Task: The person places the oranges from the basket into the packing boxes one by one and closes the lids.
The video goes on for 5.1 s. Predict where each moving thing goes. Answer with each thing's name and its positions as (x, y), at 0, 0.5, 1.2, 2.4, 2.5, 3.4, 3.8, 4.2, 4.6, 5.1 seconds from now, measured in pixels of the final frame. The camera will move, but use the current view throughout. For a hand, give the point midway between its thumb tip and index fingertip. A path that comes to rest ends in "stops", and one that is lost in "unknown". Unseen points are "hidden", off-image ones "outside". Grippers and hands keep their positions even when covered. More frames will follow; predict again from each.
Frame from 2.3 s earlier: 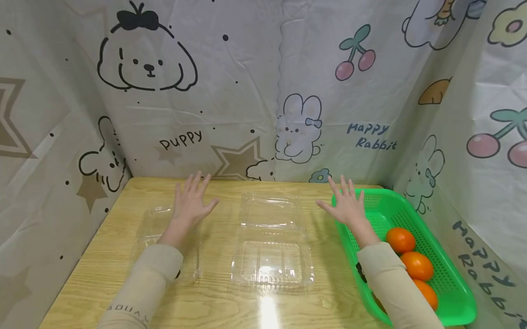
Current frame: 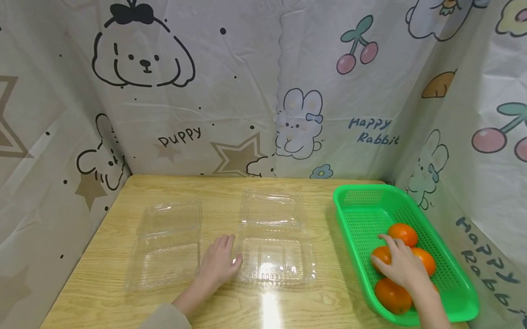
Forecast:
orange: (393, 295) (393, 295) (393, 295) (388, 292) (388, 292) (385, 286) (384, 278) (382, 268) (380, 256) (374, 245)
right hand: (364, 243) (363, 258) (370, 268) (366, 281) (366, 281) (368, 277) (367, 270) (367, 259) (366, 248) (362, 238)

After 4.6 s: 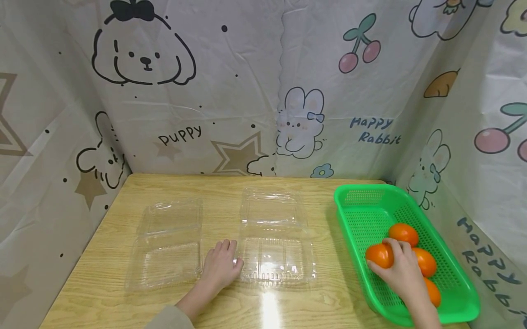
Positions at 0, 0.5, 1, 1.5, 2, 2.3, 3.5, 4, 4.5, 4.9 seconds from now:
orange: (381, 257) (376, 246) (367, 239) (353, 233) (338, 228) (333, 227) (294, 224) (283, 227) (275, 229) (270, 232)
right hand: (367, 248) (363, 238) (353, 233) (340, 227) (327, 223) (321, 221) (284, 222) (273, 227) (264, 229) (260, 231)

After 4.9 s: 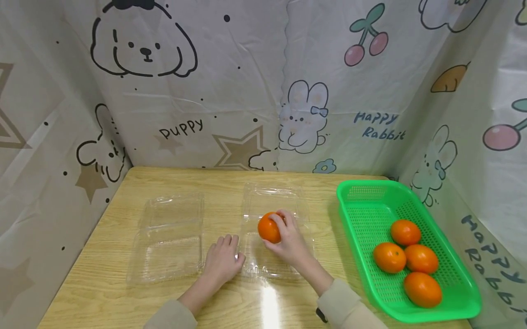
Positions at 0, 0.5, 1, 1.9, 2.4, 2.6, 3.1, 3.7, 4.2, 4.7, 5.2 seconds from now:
orange: (272, 228) (266, 231) (261, 232) (255, 235) stops
right hand: (261, 227) (256, 231) (251, 232) (244, 235) (244, 236) (244, 235) (244, 236) (249, 228) (267, 219) (292, 216) (318, 214)

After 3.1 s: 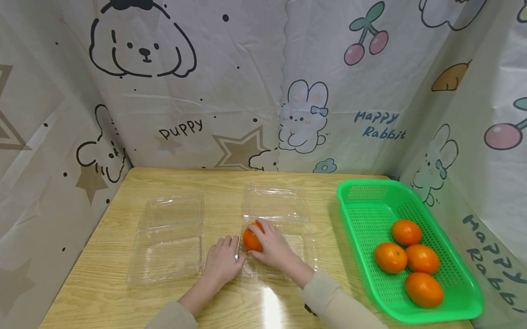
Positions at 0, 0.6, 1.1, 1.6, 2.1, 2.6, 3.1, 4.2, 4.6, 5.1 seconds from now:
right hand: (244, 236) (249, 228) (267, 220) (292, 216) (318, 214) (339, 217) (355, 223) (367, 242) (369, 245) (371, 249)

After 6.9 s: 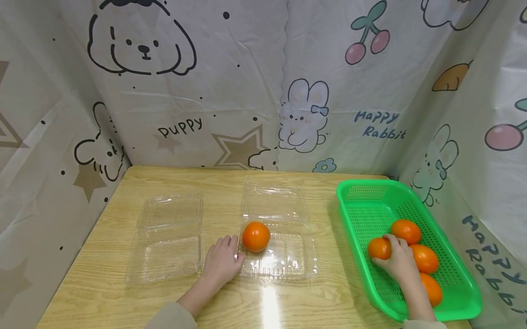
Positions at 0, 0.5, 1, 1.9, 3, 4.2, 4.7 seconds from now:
orange: (382, 250) (379, 245) (376, 239) (362, 231) (326, 230) (291, 248) (284, 253)
right hand: (369, 244) (368, 239) (365, 233) (351, 226) (316, 228) (282, 246) (275, 250)

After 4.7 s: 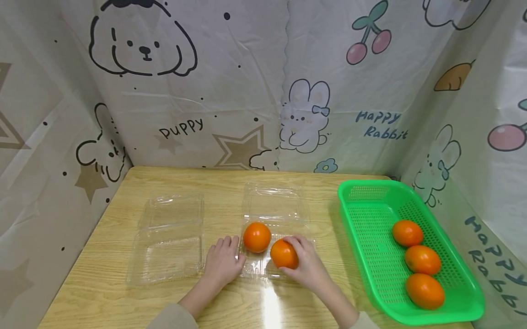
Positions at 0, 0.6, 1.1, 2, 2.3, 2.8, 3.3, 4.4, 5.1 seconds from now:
orange: (285, 254) (280, 256) (277, 259) (275, 259) (275, 259) (275, 260) (275, 259) (289, 247) (289, 247)
right hand: (276, 251) (271, 253) (267, 254) (265, 253) (265, 253) (266, 252) (267, 251) (293, 234) (333, 228)

